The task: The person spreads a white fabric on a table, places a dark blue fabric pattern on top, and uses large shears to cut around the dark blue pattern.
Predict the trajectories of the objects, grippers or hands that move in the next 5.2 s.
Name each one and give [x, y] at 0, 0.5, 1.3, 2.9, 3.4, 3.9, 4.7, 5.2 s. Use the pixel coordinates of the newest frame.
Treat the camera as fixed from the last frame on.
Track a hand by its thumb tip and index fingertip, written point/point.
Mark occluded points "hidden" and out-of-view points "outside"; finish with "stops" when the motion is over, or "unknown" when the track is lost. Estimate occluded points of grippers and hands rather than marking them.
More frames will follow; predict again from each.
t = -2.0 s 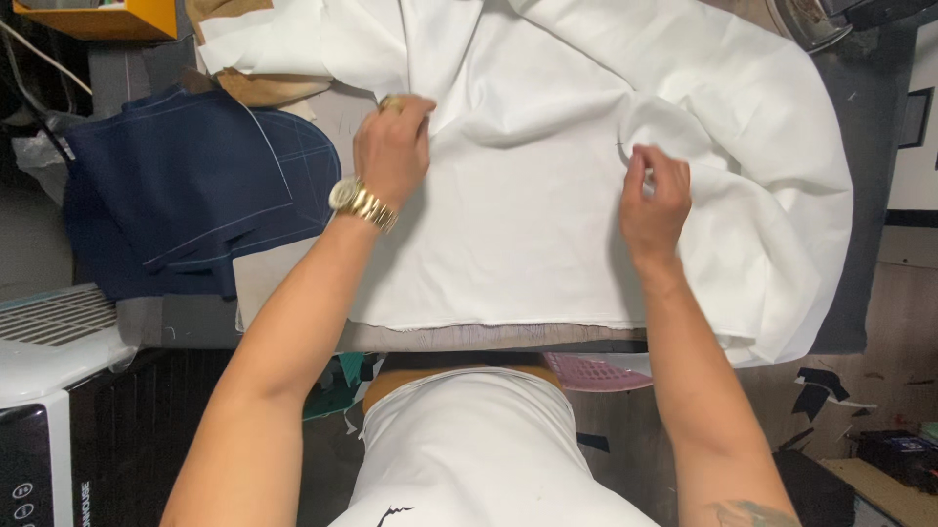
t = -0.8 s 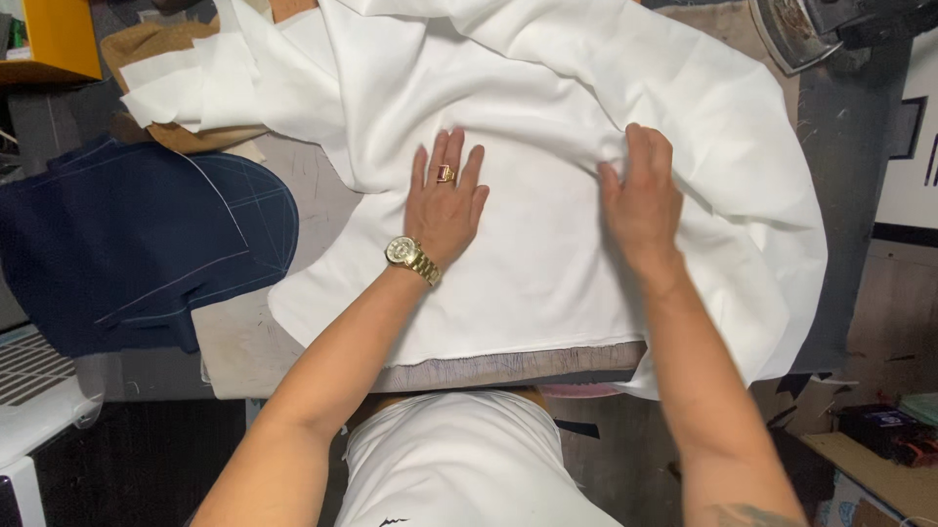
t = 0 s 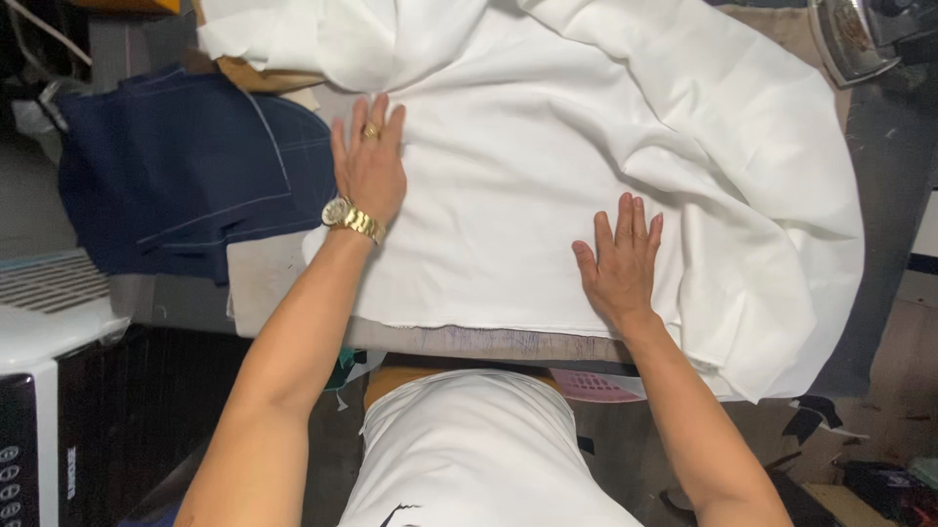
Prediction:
large white fabric: [594, 168] [563, 185] [564, 213] [589, 166] stops
dark blue sleeve pattern piece: [198, 168] [198, 168] [198, 168] [171, 161] [49, 145] [238, 145] [521, 242] [570, 241]
left hand: [396, 148]/[404, 113] [418, 257]/[411, 225] [386, 253]/[373, 230] outside outside outside [211, 226]/[214, 229] [367, 284]/[354, 303]
right hand: [576, 245]/[600, 217] [562, 255]/[588, 219] [517, 239]/[520, 222] [288, 174]/[333, 143] [23, 335]/[35, 221] [376, 320]/[363, 287] [771, 195]/[775, 230] [756, 226]/[764, 255]

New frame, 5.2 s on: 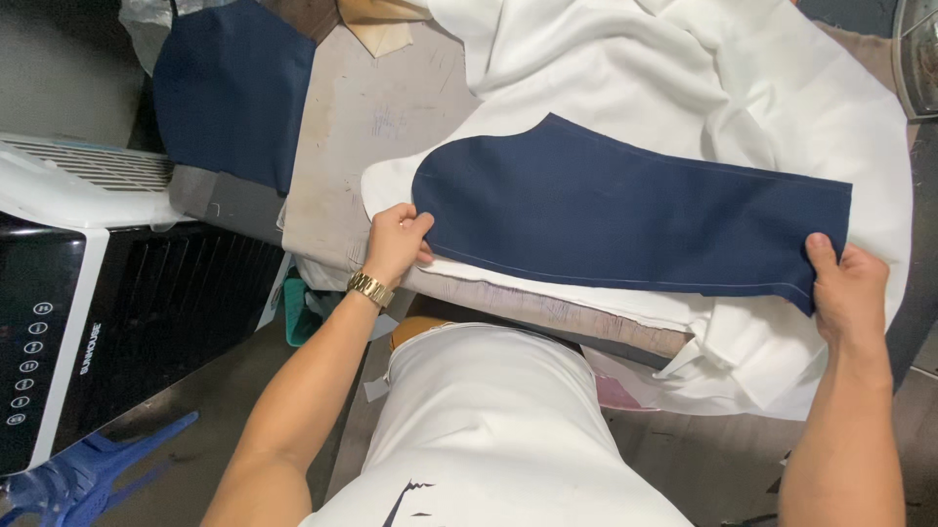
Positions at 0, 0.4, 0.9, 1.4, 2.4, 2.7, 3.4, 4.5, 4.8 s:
left hand: [431, 215]/[416, 229] [438, 205]/[423, 221] [430, 204]/[417, 218] [435, 203]/[423, 218] [431, 204]/[414, 220] [429, 203]/[412, 220] [430, 201]/[413, 218] [535, 232]/[540, 198] [530, 183]/[535, 152]
right hand: [816, 234]/[819, 263] [829, 248]/[829, 278] [813, 251]/[808, 277] [833, 240]/[846, 279] [803, 237]/[800, 257] [817, 239]/[841, 281] [819, 236]/[841, 277] [571, 216]/[603, 192] [560, 223]/[590, 200]

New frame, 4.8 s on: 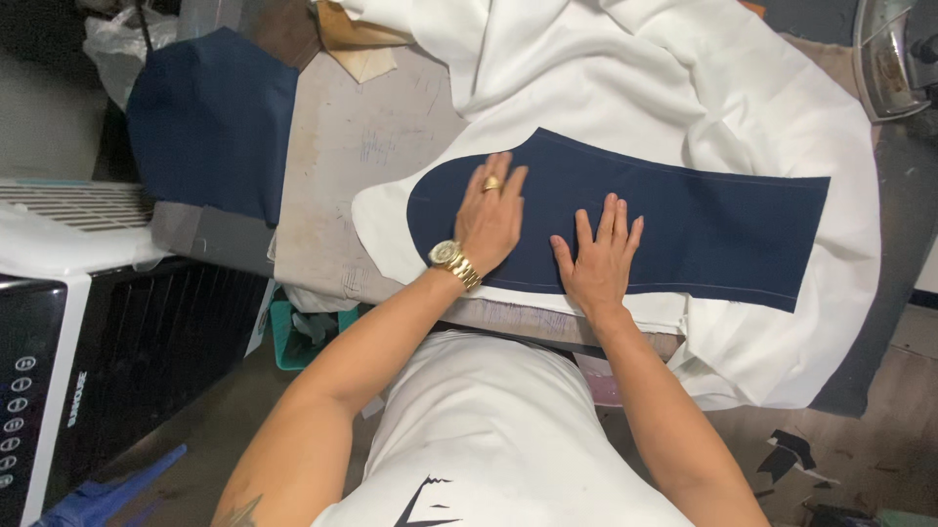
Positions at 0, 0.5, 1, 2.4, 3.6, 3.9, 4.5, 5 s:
large white fabric: [660, 132] [660, 132] [660, 132] [660, 132] [639, 98] [659, 96] [666, 142] [666, 142]
large black tailor's shears: hidden hidden hidden hidden hidden [849, 130] [844, 124] outside
left hand: [521, 199]/[525, 168] [468, 142]/[480, 116] [505, 164]/[521, 135] [478, 224]/[481, 187] [492, 224]/[497, 190] [492, 226]/[496, 191] stops
right hand: [552, 236]/[580, 211] [553, 236]/[580, 212] [556, 235]/[577, 212] [544, 232]/[569, 208] [777, 64]/[805, 46] [830, 180]/[837, 177] [835, 159]/[838, 149] outside

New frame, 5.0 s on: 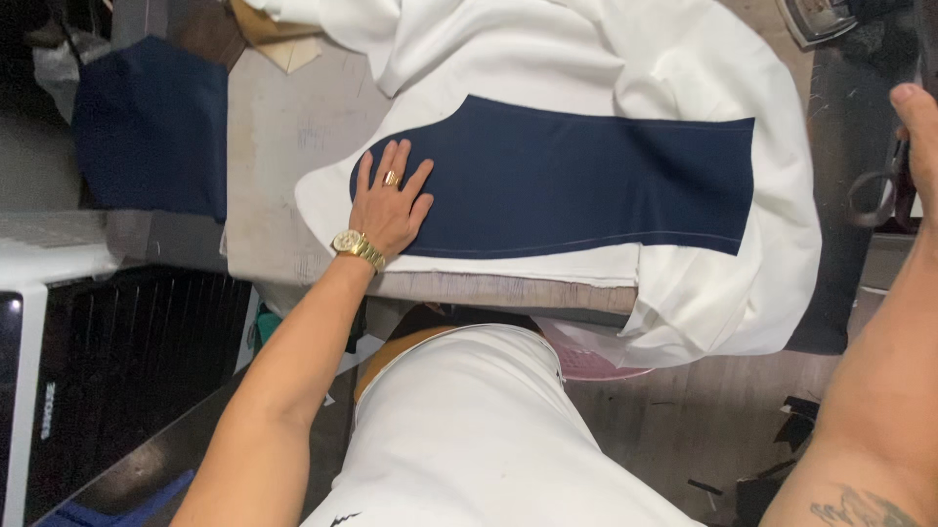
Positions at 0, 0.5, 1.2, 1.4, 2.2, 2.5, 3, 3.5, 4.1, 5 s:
large white fabric: [601, 88] [601, 88] [601, 88] [601, 88] [548, 89] [548, 90] [546, 98] [537, 102] [537, 102] [527, 105]
large black tailor's shears: [897, 176] [501, 387] [554, 341] [573, 332] [541, 282] [538, 278] [521, 265] [512, 263] [507, 263] [492, 261]
left hand: [431, 192]/[430, 159] [482, 320]/[492, 326] [457, 298]/[477, 310] [453, 289]/[468, 295] [450, 262]/[461, 272] [445, 263]/[457, 273] [440, 263]/[453, 273] [411, 268]/[388, 267] [411, 284]/[411, 283] [410, 267]/[422, 274]
right hand: [880, 89]/[897, 101] [515, 388]/[524, 402] [568, 380]/[584, 382] [595, 361]/[613, 378] [571, 310]/[590, 316] [571, 302]/[589, 308] [560, 286]/[583, 286] [556, 284]/[581, 281] [547, 284]/[573, 283] [531, 284]/[555, 285]

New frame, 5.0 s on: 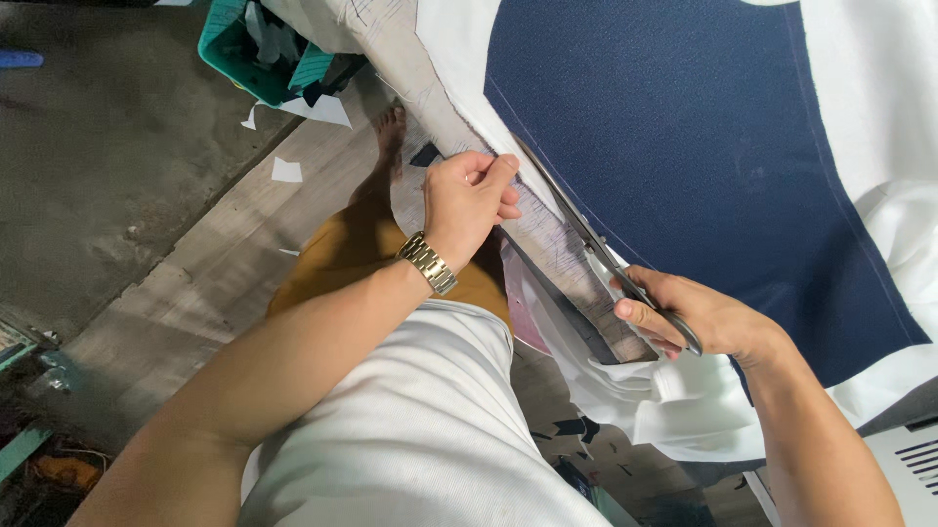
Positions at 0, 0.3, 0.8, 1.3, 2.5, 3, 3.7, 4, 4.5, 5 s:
large white fabric: [879, 154] [876, 152] [868, 150] [886, 141] [669, 266] stops
large black tailor's shears: [601, 249] [591, 232] [584, 222] [575, 245] [478, 222] [471, 216] [461, 198] [453, 187] [454, 161] [440, 154]
left hand: [513, 163]/[513, 178] [513, 162]/[514, 179] [512, 160]/[514, 177] [476, 143]/[477, 162] [439, 80]/[456, 61] [438, 75]/[456, 59] [438, 75]/[460, 53] [439, 77]/[459, 52] [437, 74]/[456, 47] outside
right hand: [611, 306]/[623, 320] [604, 294]/[617, 307] [598, 283]/[608, 292] [583, 317]/[595, 328] [450, 280]/[452, 293] [444, 277]/[439, 292] [421, 249]/[424, 268] [413, 237]/[413, 265] [404, 222]/[407, 243] [387, 207]/[391, 209]

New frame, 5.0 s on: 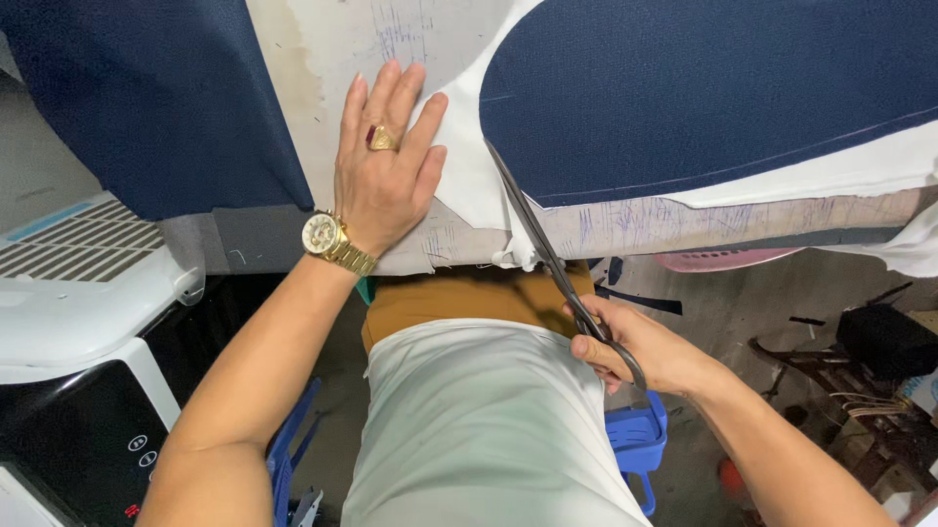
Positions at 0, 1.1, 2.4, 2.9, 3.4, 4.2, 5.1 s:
large white fabric: [828, 176] [828, 176] [828, 176] [828, 176] [828, 176] [828, 176] outside
large black tailor's shears: [557, 269] [493, 259] [425, 213] [408, 189] [412, 178] [398, 135] [414, 92]
left hand: [440, 139]/[442, 99] [433, 123]/[444, 87] [431, 103]/[451, 79] [418, 99]/[440, 73] [406, 50]/[430, 38] outside outside
right hand: [569, 346]/[567, 332] [481, 331]/[481, 319] [376, 266]/[384, 268] [358, 234]/[358, 230] [353, 216]/[353, 217] [335, 156]/[330, 162] [343, 103]/[336, 115]

